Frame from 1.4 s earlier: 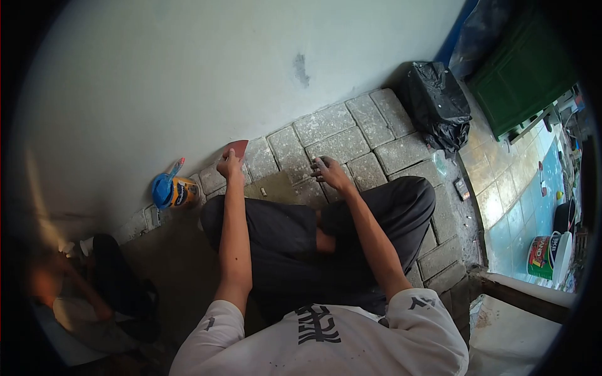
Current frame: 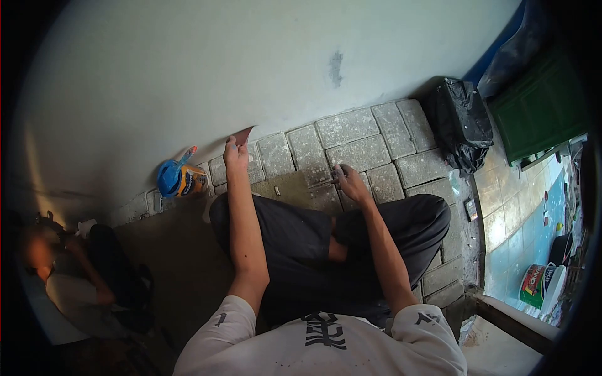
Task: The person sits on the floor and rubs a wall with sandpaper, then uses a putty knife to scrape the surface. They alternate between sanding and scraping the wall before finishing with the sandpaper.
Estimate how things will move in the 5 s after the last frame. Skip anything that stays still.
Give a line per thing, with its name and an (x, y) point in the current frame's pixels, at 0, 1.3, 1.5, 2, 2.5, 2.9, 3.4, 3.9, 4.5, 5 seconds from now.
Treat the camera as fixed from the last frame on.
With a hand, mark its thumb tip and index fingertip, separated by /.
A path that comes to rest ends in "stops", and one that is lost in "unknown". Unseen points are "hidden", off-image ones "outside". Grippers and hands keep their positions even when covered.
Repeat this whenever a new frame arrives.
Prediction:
reddish-brown sandpaper sheet: (241, 136) (248, 131) (247, 130) (246, 133) (250, 128) (252, 127) (237, 138) (246, 133) (253, 137) (259, 132)
left hand: (230, 133)/(234, 129) (238, 131)/(240, 127) (236, 131)/(237, 126) (237, 132)/(238, 127) (251, 127)/(258, 128) (256, 125)/(259, 125) (240, 131)/(248, 129) (247, 128)/(251, 127) (241, 134)/(249, 130) (246, 129)/(251, 126)

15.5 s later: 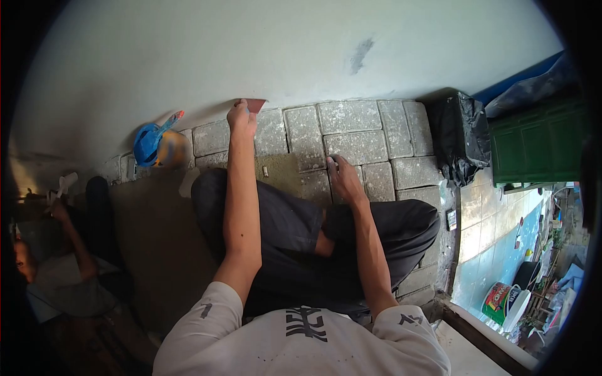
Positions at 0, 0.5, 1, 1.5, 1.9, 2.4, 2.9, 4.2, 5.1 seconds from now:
reddish-brown sandpaper sheet: (253, 105) (255, 104) (257, 105) (260, 106) (252, 108) (264, 102) (253, 105) (238, 103) (252, 105)
left hand: (244, 99)/(243, 95) (244, 97)/(245, 96) (247, 97)/(247, 96) (250, 96)/(255, 96) (241, 99)/(247, 101) (253, 96)/(261, 101) (240, 102)/(251, 102) (243, 100)/(250, 102) (241, 99)/(244, 97)
right hand: (330, 161)/(332, 159) (330, 160)/(333, 156) (329, 160)/(334, 153) (330, 161)/(335, 151) (329, 161)/(335, 151) (327, 160)/(333, 153) (332, 158)/(336, 149) stops

